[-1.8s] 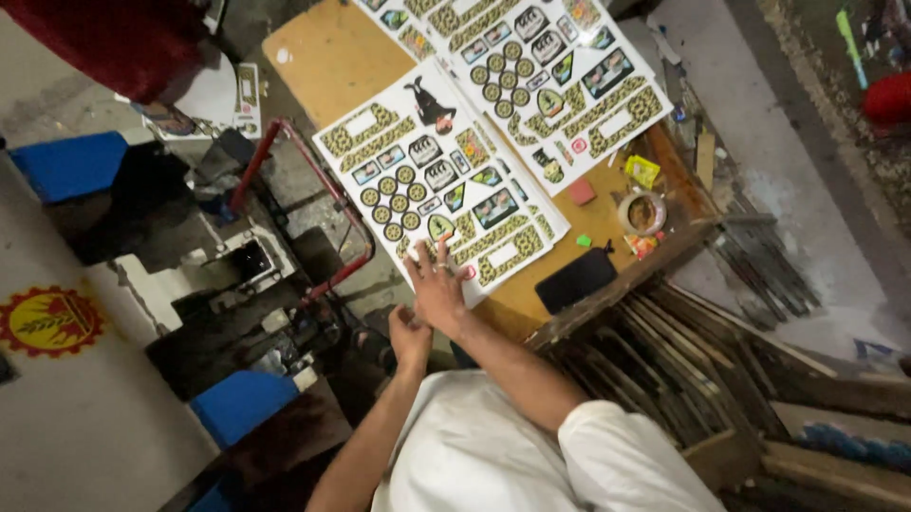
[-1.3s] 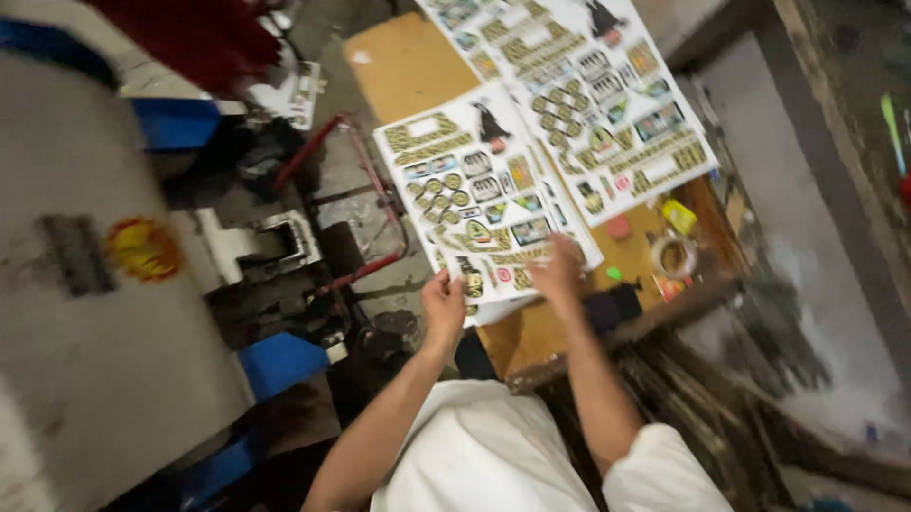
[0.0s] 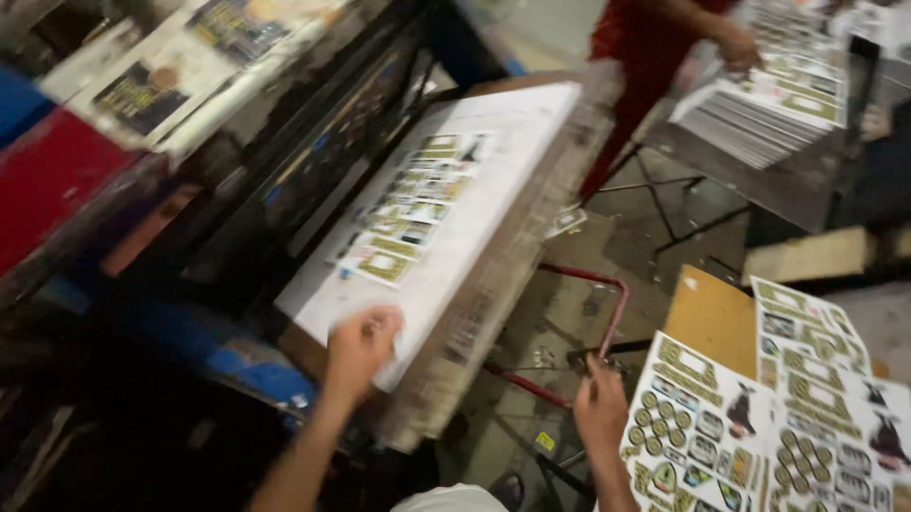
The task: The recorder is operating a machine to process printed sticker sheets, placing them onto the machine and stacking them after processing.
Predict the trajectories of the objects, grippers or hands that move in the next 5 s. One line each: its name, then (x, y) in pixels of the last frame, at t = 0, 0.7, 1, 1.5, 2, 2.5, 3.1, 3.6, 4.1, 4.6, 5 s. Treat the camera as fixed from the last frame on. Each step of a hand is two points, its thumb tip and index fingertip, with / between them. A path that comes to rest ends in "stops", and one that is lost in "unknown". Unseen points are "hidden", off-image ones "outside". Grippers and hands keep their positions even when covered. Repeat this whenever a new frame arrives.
printed sticker sheet: (697, 434) (721, 446) (725, 459) (630, 327) (448, 242) (768, 63) stops
printed sticker sheet: hidden hidden hidden (688, 425) (688, 425) (688, 425) (674, 443) (701, 437) (554, 236) (471, 235) (761, 75)
left hand: (396, 323)/(398, 318) (607, 511)/(600, 491) (663, 499)/(667, 502) (560, 370)/(563, 379) (379, 264)/(374, 266) (408, 325)/(416, 323) outside (692, 499)/(696, 492) (454, 320)/(457, 329) (368, 271)/(351, 270) (468, 371)/(473, 373)
right hand: (585, 382)/(593, 356) (615, 479)/(637, 454) outside (650, 408)/(630, 393) (483, 324)/(494, 302) (585, 432)/(612, 405) (621, 492)/(642, 462) outside (582, 363)/(579, 338) (479, 325)/(491, 303) (604, 466)/(639, 440)

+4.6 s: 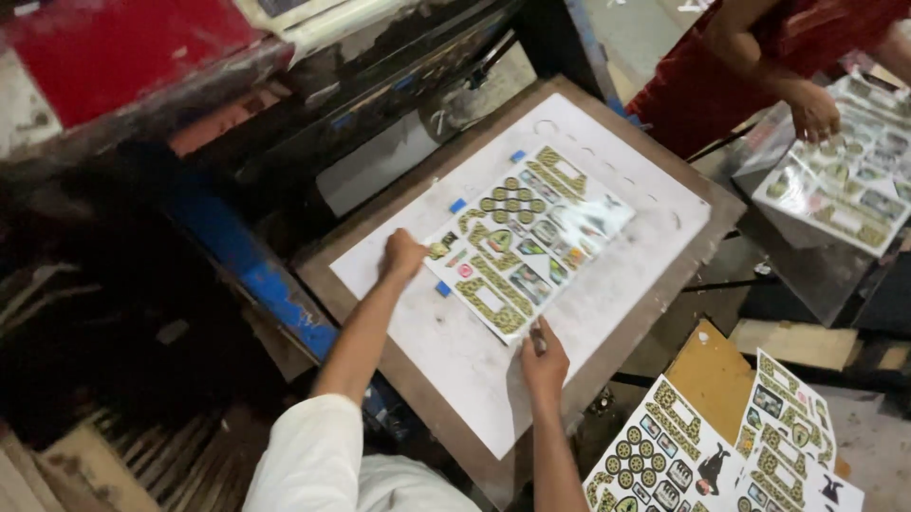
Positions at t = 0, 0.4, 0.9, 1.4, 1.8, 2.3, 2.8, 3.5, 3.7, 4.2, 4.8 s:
printed sticker sheet: (527, 242) (857, 177) (857, 177) (857, 177) (857, 177) (857, 177) (857, 177) (857, 177) (857, 177) (857, 177) hidden
printed sticker sheet: (662, 462) (662, 462) outside outside (693, 391) (545, 257) (477, 202) stops
printed sticker sheet: hidden hidden hidden hidden (676, 480) (676, 480) (676, 480) (637, 469) (636, 459) (635, 431) (544, 258)
left hand: (430, 249)/(412, 242) (527, 385)/(529, 389) outside outside (629, 445)/(622, 450) (453, 254)/(448, 256) (474, 363)/(478, 367) outside outside outside (454, 253)/(447, 252)
right hand: (531, 338)/(546, 319) (590, 502)/(631, 488) outside outside (672, 491)/(657, 469) (547, 336)/(560, 320) (619, 446)/(631, 432) (613, 511)/(646, 497) outside outside (543, 337)/(560, 320)

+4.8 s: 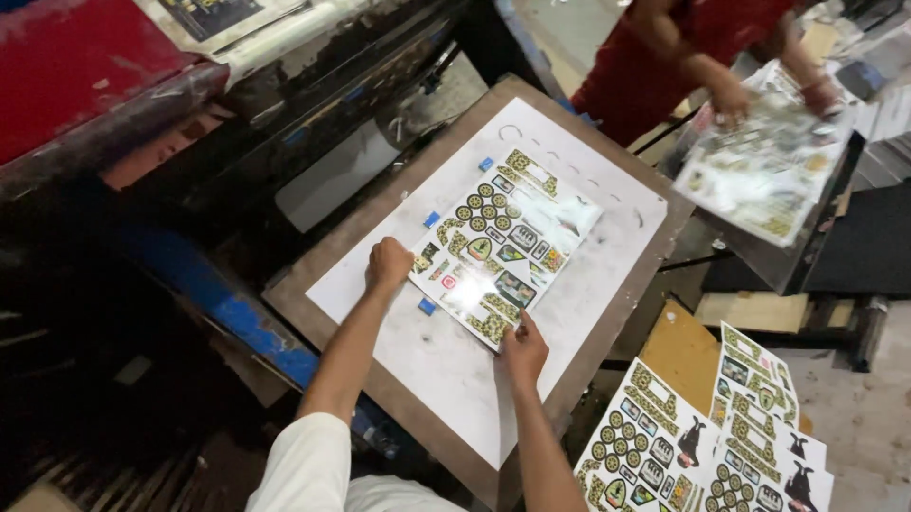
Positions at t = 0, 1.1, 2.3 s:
printed sticker sheet: (505, 249) hidden (672, 215)
printed sticker sheet: (648, 448) (589, 420) (517, 265)
left hand: (411, 254)/(405, 253) (535, 510)/(530, 508) (422, 284)/(419, 288)
right hand: (508, 328)/(523, 309) (563, 503)/(592, 473) (524, 354)/(540, 334)

